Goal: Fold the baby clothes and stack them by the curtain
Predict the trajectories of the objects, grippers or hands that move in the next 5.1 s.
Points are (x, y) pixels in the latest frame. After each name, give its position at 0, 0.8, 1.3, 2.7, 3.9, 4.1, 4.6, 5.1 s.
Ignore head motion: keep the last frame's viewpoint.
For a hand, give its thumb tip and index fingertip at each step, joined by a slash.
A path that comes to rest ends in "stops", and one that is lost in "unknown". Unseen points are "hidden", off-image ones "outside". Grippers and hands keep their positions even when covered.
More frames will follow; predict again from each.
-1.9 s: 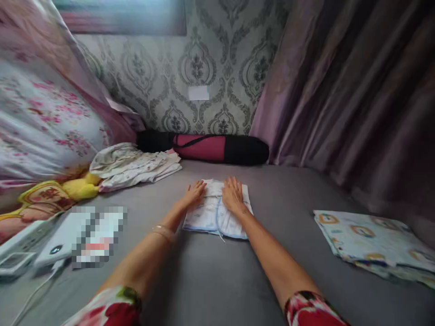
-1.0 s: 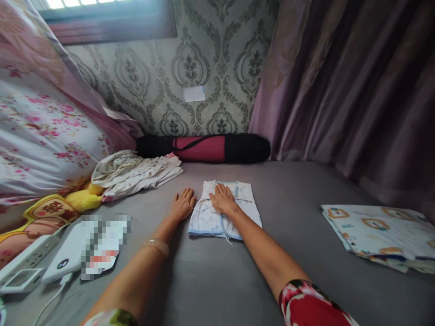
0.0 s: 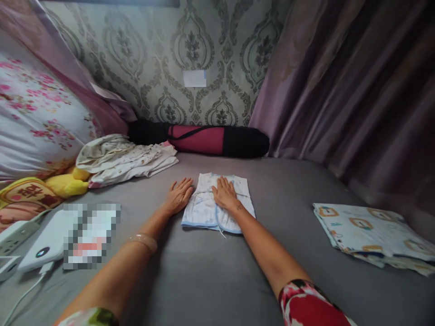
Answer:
white baby top with blue trim: (219, 204) (219, 204) (219, 204) (221, 206) (221, 203) (222, 204) (225, 214) (224, 200)
left hand: (191, 188)/(194, 182) (191, 190)/(194, 183) (190, 186)/(189, 178) (186, 228)/(191, 219) (194, 220)/(202, 219) (193, 219)/(202, 218) (194, 224)/(198, 223) (200, 188)/(203, 186)
right hand: (213, 185)/(218, 177) (231, 184)/(239, 176) (220, 200)/(223, 186) (258, 226)/(255, 219) (253, 228)/(237, 221) (259, 227)/(241, 221) (261, 234)/(246, 228) (250, 194)/(246, 189)

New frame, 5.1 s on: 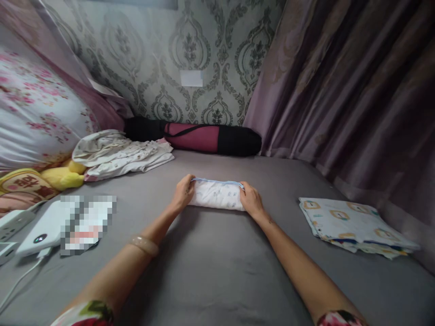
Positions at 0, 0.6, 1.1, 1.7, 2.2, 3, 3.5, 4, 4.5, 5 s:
left hand: (194, 182)/(197, 181) (196, 181)/(196, 178) (190, 179)/(189, 175) (212, 192)/(212, 184) (208, 190)/(207, 182) (198, 189)/(198, 181) (194, 185)/(193, 176) (204, 190)/(203, 183) (214, 192)/(211, 186) (214, 189)/(216, 186)
right hand: (241, 189)/(238, 184) (241, 185)/(244, 185) (250, 181)/(249, 183) (214, 196)/(213, 185) (218, 194)/(218, 184) (239, 197)/(239, 187) (239, 192)/(241, 182) (229, 194)/(234, 185) (223, 194)/(226, 186) (218, 192)/(219, 184)

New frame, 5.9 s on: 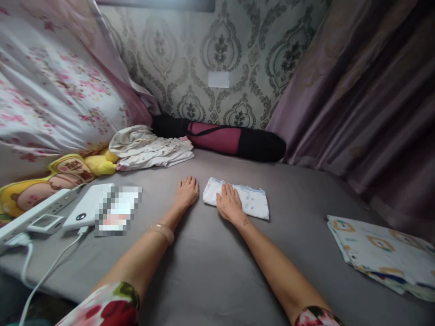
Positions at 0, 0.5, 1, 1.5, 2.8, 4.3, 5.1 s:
left hand: (198, 185)/(196, 180) (196, 184)/(196, 179) (197, 185)/(196, 180) (197, 185)/(195, 180) (209, 177)/(207, 173) (202, 208)/(217, 208) (230, 200)/(228, 191)
right hand: (219, 194)/(224, 185) (205, 191)/(210, 181) (212, 194)/(215, 185) (227, 196)/(233, 186) (258, 194)/(256, 188) (271, 224)/(258, 222) (237, 204)/(239, 193)

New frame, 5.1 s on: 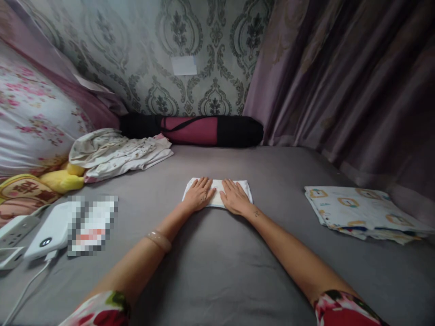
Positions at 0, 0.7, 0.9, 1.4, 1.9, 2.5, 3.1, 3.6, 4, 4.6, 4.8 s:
left hand: (214, 190)/(212, 181) (196, 188)/(197, 180) (211, 188)/(210, 179) (217, 190)/(218, 181) (215, 191)/(216, 181) (211, 191)/(210, 183) (200, 190)/(198, 181) (183, 184)/(182, 177) (174, 187)/(173, 180) stops
right hand: (221, 193)/(223, 182) (240, 192)/(242, 182) (229, 189)/(230, 178) (220, 192)/(219, 181) (218, 191)/(217, 180) (222, 192)/(224, 182) (234, 192)/(236, 182) (238, 191)/(240, 179) (234, 193)/(235, 182) (221, 190)/(224, 179) (217, 191)/(219, 180)

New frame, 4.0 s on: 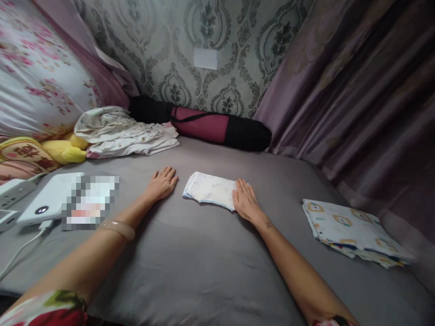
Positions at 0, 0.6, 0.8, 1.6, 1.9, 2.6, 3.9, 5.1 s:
right hand: (235, 193)/(237, 183) (223, 189)/(227, 178) (219, 189)/(222, 179) (203, 184)/(207, 174) (197, 182)/(202, 173) (193, 183)/(198, 172) (230, 191)/(235, 182) (246, 194)/(248, 194)

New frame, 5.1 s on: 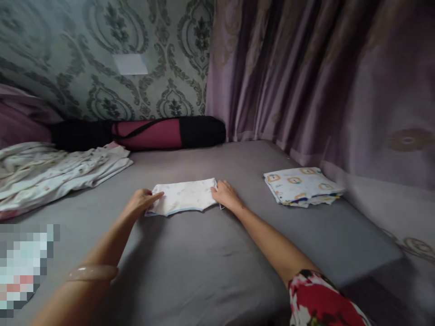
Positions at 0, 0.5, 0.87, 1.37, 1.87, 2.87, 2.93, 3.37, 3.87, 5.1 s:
white baby top with blue trim: (184, 197) (183, 196) (215, 183) (294, 174) (303, 179) (297, 184) (297, 184) (297, 184) hidden hidden
left hand: (163, 194)/(156, 201) (168, 185)/(160, 189) unknown
right hand: (214, 188)/(217, 187) (213, 193)/(213, 184) (247, 182)/(246, 174) (324, 168)/(323, 161) unknown

